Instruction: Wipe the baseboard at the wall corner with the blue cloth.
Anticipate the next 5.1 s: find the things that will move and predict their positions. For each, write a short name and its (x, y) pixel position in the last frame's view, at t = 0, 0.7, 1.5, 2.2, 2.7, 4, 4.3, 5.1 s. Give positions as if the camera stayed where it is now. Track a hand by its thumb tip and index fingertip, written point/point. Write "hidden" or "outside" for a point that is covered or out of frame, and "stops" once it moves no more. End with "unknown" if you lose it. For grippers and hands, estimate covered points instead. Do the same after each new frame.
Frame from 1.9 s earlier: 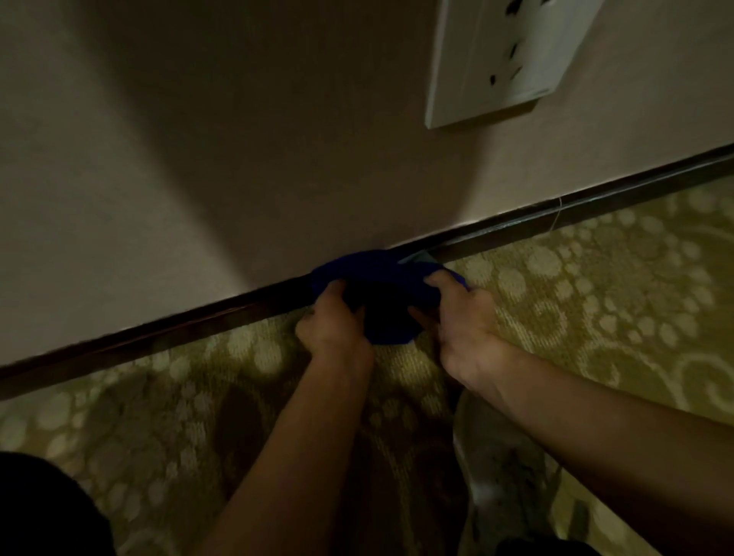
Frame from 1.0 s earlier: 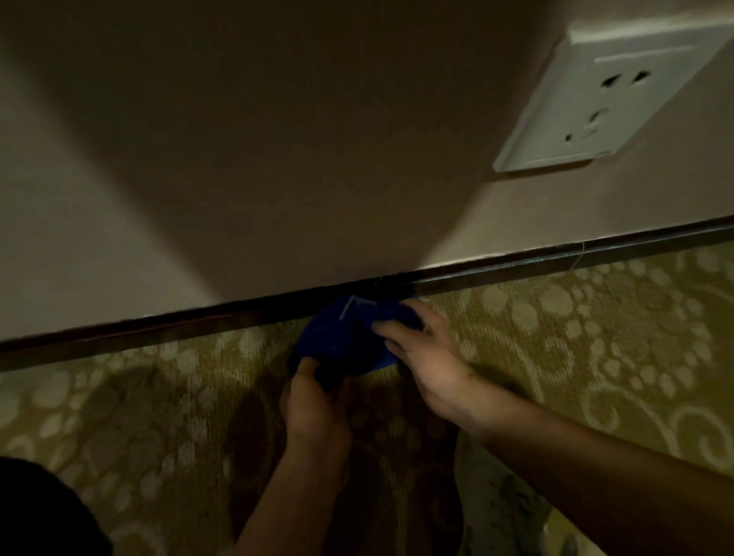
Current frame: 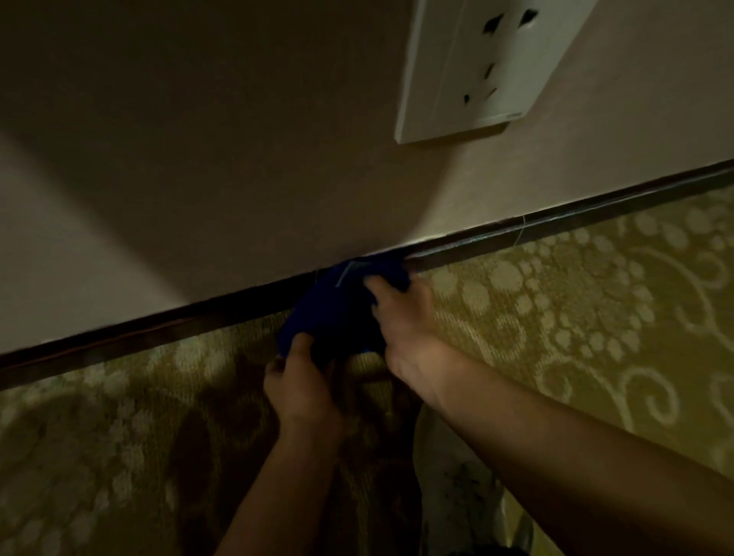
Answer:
blue cloth: (342, 305) (367, 294) (404, 286) (440, 335) (446, 274) (526, 243) (553, 238) (527, 253)
left hand: (315, 334)/(302, 334) (329, 295)/(320, 301) (366, 295)/(351, 305) (378, 345)/(373, 333) (410, 277)/(408, 265) (499, 230)/(494, 236) (516, 230)/(499, 238) unknown
right hand: (366, 276)/(370, 271) (402, 268)/(412, 262) (440, 261)/(447, 254) (509, 333)/(493, 305) (487, 245)/(492, 230) (564, 218)/(560, 216) (586, 211)/(587, 210) unknown

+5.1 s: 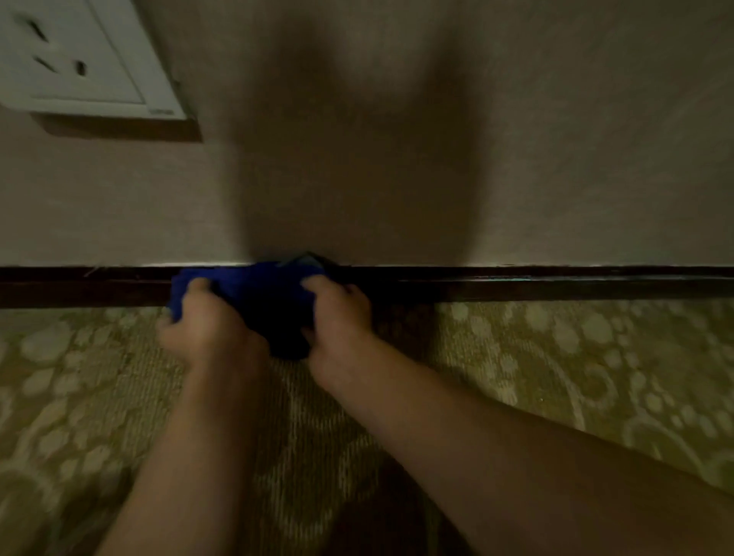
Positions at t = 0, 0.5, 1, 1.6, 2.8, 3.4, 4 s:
blue cloth: (362, 310) (335, 315) (452, 350) (445, 304) (493, 305) (534, 297) (514, 301)

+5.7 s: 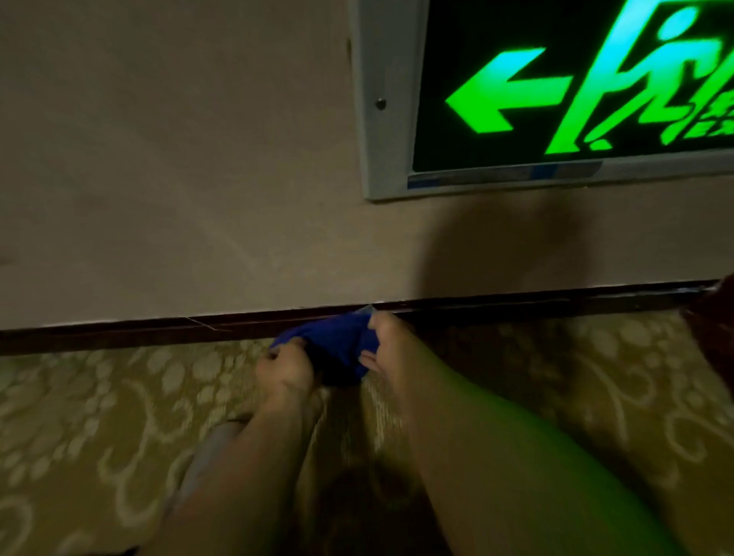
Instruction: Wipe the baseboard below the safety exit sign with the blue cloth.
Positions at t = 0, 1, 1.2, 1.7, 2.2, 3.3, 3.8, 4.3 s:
blue cloth: (333, 344) (414, 332) (469, 332) (418, 339) (408, 338) (346, 350) (475, 369) (450, 339)
left hand: (304, 344)/(299, 342) (384, 319)/(380, 325) (427, 312)/(420, 322) (387, 344)/(385, 350) (369, 342)/(365, 346) (310, 359)/(304, 367) (429, 386)/(431, 379) (416, 319)/(402, 334)
right hand: (373, 326)/(376, 332) (437, 334)/(446, 330) (500, 322)/(508, 325) (451, 314)/(456, 310) (441, 316)/(447, 315) (367, 328)/(377, 325) unknown

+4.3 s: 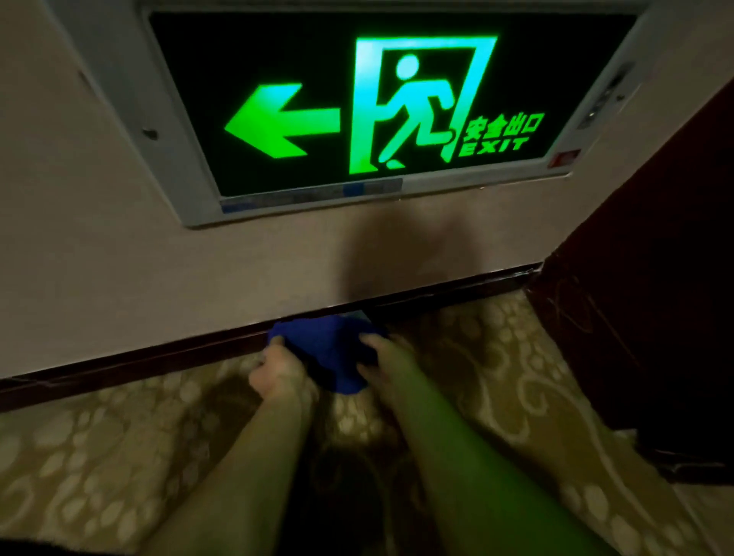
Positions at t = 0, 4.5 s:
blue cloth: (327, 349) (374, 331)
left hand: (289, 334)/(281, 352) (344, 343)/(345, 336)
right hand: (359, 338)/(376, 332) (393, 306)/(407, 304)

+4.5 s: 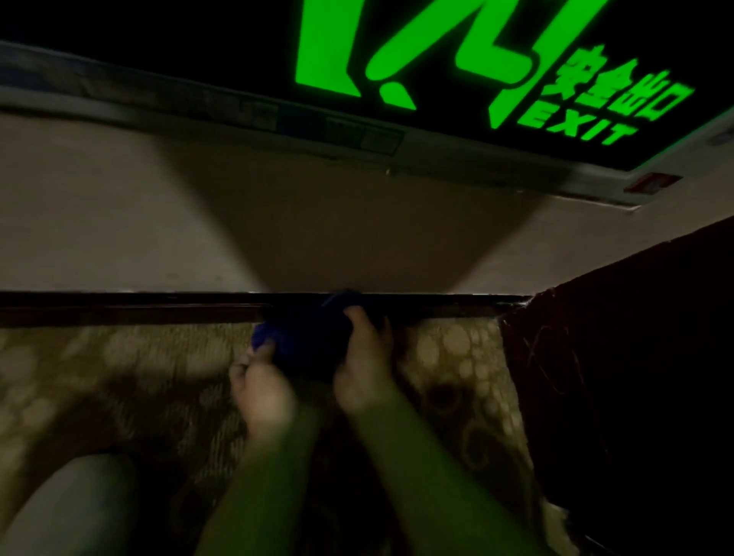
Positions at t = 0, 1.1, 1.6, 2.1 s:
blue cloth: (307, 335) (424, 321) (190, 333) (447, 360)
left hand: (263, 343)/(266, 334) (370, 332)/(367, 316) unknown

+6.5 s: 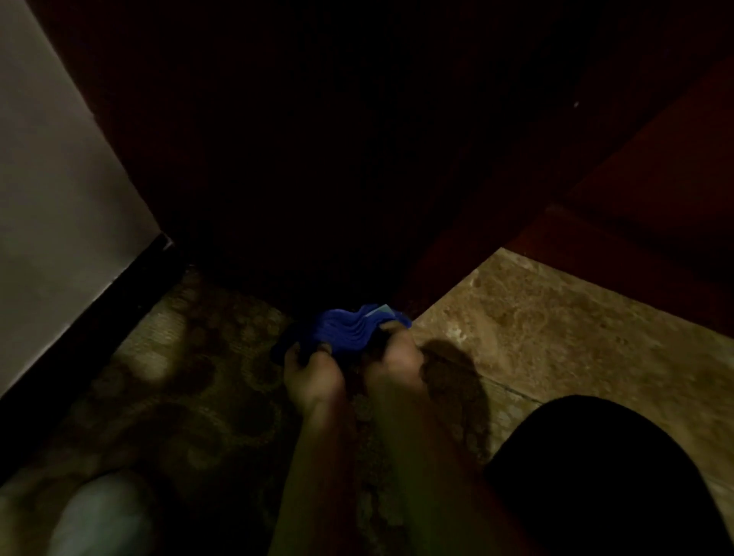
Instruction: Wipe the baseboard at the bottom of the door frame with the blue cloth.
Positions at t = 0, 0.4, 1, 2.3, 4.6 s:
blue cloth: (346, 329) (346, 335) (372, 334) (391, 315) (285, 375)
left hand: (323, 348)/(293, 341) (330, 349)/(307, 344) (348, 341)/(321, 335) (354, 320)/(333, 320) (229, 362)/(252, 351)
right hand: (375, 328)/(381, 327) (377, 335)/(382, 333) (391, 335)/(399, 342) (429, 304)/(436, 311) (315, 388)/(332, 365)

